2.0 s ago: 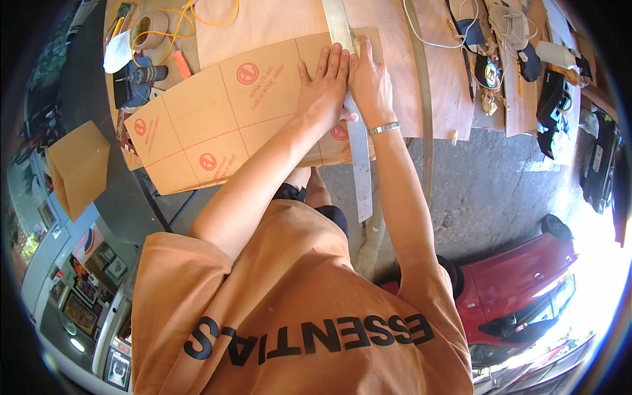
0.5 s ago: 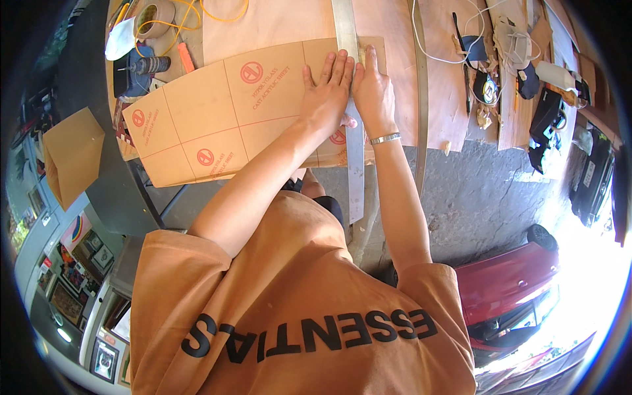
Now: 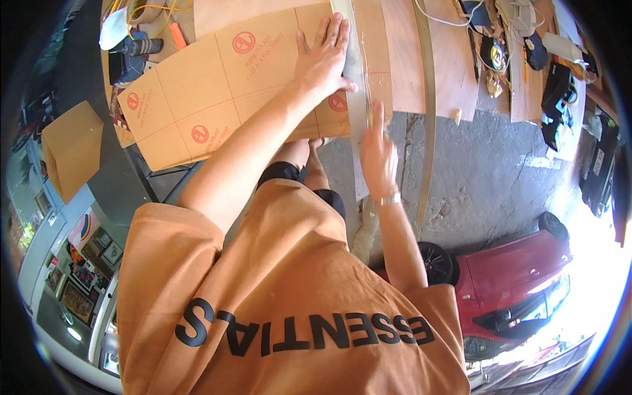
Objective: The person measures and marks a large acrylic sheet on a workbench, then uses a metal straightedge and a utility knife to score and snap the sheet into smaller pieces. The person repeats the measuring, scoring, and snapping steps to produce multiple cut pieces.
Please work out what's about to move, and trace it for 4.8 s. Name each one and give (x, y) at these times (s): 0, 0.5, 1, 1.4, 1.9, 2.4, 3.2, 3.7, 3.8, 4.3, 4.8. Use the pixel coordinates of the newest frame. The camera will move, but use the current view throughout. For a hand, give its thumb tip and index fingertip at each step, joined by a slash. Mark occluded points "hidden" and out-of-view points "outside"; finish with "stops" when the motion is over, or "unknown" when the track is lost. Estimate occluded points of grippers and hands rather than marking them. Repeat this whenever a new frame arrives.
paper-covered acrylic sheet: (247, 84) (247, 84) (247, 84) (247, 84) (247, 84) (247, 84) (247, 84) (246, 81) (244, 82) (264, 131) (275, 18)
long silver metal straightedge: (354, 64) (352, 61) (351, 65) (355, 67) (351, 61) (350, 66) (341, 3) outside outside (542, 33) (534, 20)
small metal scoring cutter: (376, 111) (371, 19) (363, 19) (376, 129) (364, 14) (361, 18) (363, 147) (406, 189) (413, 193) (513, 144) (519, 121)
left hand: (349, 88)/(343, 22) (348, 90)/(346, 24) (347, 90)/(348, 25) (350, 89)/(345, 23) (351, 92)/(347, 24) (347, 88)/(347, 24) (341, 116)/(336, 92) (264, 124)/(276, 122) (260, 125)/(271, 120) (270, 179)/(259, 158) (211, 107)/(214, 106)
right hand: (368, 136)/(384, 102) (363, 33)/(377, 19) (354, 34)/(370, 17) (368, 149)/(382, 123) (358, 29)/(377, 10) (355, 34)/(373, 14) (348, 156)/(368, 149) (390, 191)/(405, 178) (396, 198)/(411, 185) (502, 144)/(511, 146) (507, 120)/(516, 123)

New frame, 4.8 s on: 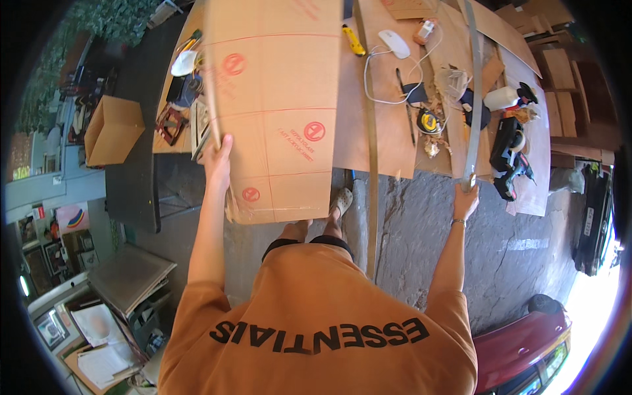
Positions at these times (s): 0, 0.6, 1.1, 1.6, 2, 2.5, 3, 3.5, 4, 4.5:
paper-covered acrylic sheet: (276, 94) (293, 128) (304, 125) (305, 125) (315, 123) (304, 123) (308, 134) (298, 135) (282, 144) (286, 139)
long silver metal straightedge: (477, 87) (427, 87) stops
small metal scoring cutter: (471, 183) (442, 160) (409, 138) (409, 138) (409, 138) (409, 138) (409, 138) hidden hidden hidden
yellow utility knife: (353, 40) (353, 40) (353, 40) (353, 40) (353, 40) (353, 40) (353, 40) (383, 24) (285, 138) (248, 204)
left hand: (229, 135)/(230, 138) (215, 184)/(209, 191) (276, 205)/(280, 196) (274, 204)/(275, 195) (255, 201)/(262, 198) (242, 192)/(253, 185) (251, 210)/(256, 209) (244, 205)/(252, 195) (258, 198)/(256, 195) (262, 195)/(262, 193)
right hand: (458, 183)/(469, 186) (416, 146)/(428, 133) (298, 162)/(303, 129) (300, 159)/(302, 128) (367, 155)/(371, 148) (443, 134)/(446, 135) (408, 116)/(412, 118) (385, 31)/(394, 25) (312, 146)/(312, 131) (275, 206)/(261, 192)

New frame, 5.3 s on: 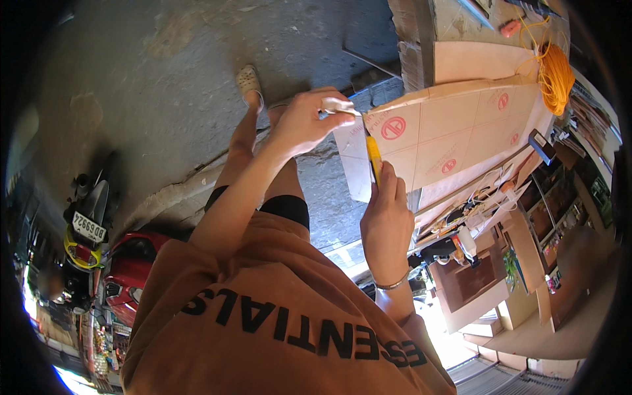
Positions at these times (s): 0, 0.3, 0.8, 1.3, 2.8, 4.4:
paper-covered acrylic sheet: (449, 130) (447, 131) (452, 129) (452, 129) (537, 220) (424, 255)
yellow utility knife: (374, 158) (374, 174) (376, 239) (447, 200) hidden hidden
narrow acrylic offcut strip: (354, 160) (351, 158) (331, 132) (306, 35) hidden outside
left hand: (352, 118)/(348, 113) (347, 116)/(346, 113) (313, 101)/(313, 97) unknown
right hand: (378, 185)/(387, 161) (381, 206)/(388, 187) (380, 256)/(384, 243) (437, 206)/(448, 208) (492, 320)/(499, 307) (367, 350)/(369, 343)

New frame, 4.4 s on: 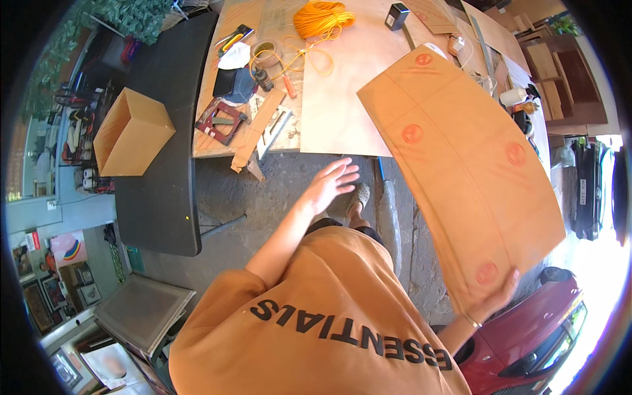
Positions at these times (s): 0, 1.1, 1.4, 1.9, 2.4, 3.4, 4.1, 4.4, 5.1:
paper-covered acrylic sheet: (464, 173) (374, 150) (370, 146) (386, 150) (394, 148) (345, 148) (339, 136) (337, 132) (343, 130)
narrow acrylic offcut strip: (257, 128) (257, 128) (257, 128) (257, 128) (257, 129) (241, 118) (202, 120) (208, 118) (213, 115)
metal triangle square: (273, 130) (273, 130) (273, 130) (273, 130) (268, 127) (254, 130) (215, 118) (217, 114) (226, 114)
left hand: (341, 163)/(351, 161) (321, 170)/(326, 171) (315, 167)/(321, 172) (270, 150)/(254, 143) (261, 154)/(257, 149) (236, 163)/(232, 160) (213, 137)/(208, 136) (224, 135)/(219, 137) (270, 122)/(265, 124)
right hand: (515, 270)/(516, 264) (464, 158)/(457, 162) (451, 153)/(448, 154) (472, 151)/(467, 153) (485, 153)/(478, 154) (431, 142)/(425, 145) (421, 124)/(423, 123) (423, 129)/(422, 137) (464, 128)/(464, 129)

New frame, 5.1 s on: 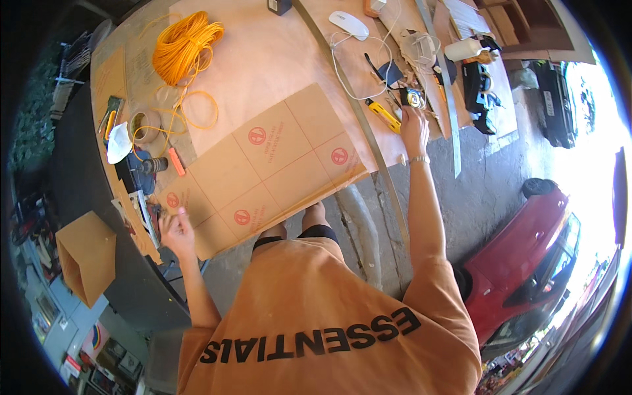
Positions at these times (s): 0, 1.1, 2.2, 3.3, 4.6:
paper-covered acrylic sheet: (259, 173) (261, 188) (271, 198) stops
yellow and black tape measure: (413, 98) (420, 91) (294, 158) (201, 183) (187, 190)
black pen: hidden (402, 99) (334, 158) (367, 129) (274, 158)
left hand: (182, 209)/(180, 210) (298, 205)/(290, 215) (299, 183)/(266, 170) (212, 176)/(187, 184) (205, 178)/(179, 190)
right hand: (404, 111)/(404, 109) (412, 100)/(427, 83) (311, 169)/(306, 155) (354, 113)/(348, 110) (256, 156)/(254, 157)

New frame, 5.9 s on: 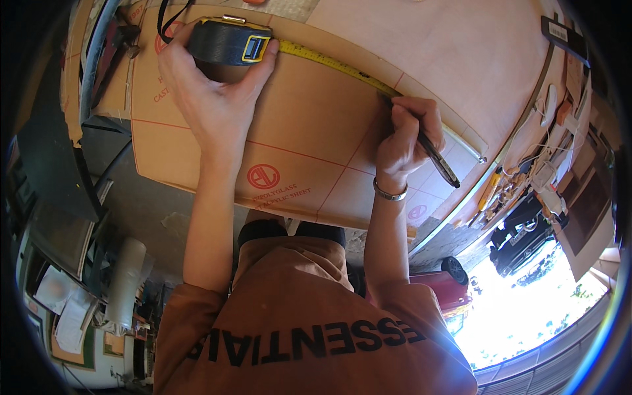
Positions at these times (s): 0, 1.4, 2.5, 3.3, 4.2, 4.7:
paper-covered acrylic sheet: (306, 128) (306, 128) (306, 128) (306, 128) (314, 94) (296, 139)
yellow and black tape measure: (231, 42) (211, 142) (211, 139) (211, 133) (487, 208) (521, 173)
black pen: (431, 150) (373, 216) (374, 212) (420, 212) hidden hidden
left hand: (270, 43)/(199, 25) (245, 136)/(184, 121) (243, 132)/(182, 121) (245, 132)/(185, 115) (325, 200)/(294, 178) (310, 232)/(295, 204)
right hand: (400, 109)/(397, 103) (351, 180)/(348, 174) (350, 177)/(346, 171) (421, 196)/(420, 181) (482, 207)/(496, 201) (524, 177)/(534, 180)

